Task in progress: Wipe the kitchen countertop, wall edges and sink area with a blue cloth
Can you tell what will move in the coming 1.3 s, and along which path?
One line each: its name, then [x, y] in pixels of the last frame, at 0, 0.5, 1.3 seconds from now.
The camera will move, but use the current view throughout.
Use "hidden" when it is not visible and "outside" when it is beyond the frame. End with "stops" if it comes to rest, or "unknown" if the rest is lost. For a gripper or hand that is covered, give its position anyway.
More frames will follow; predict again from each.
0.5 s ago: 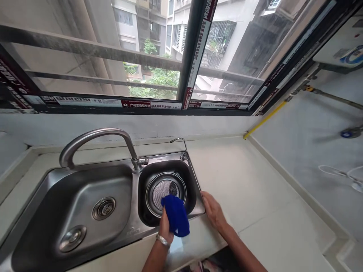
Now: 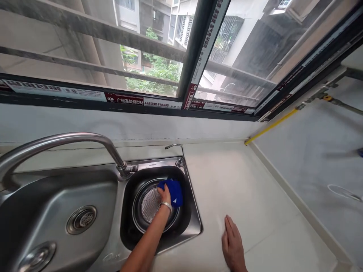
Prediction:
blue cloth: [172, 198] [175, 175] [197, 220]

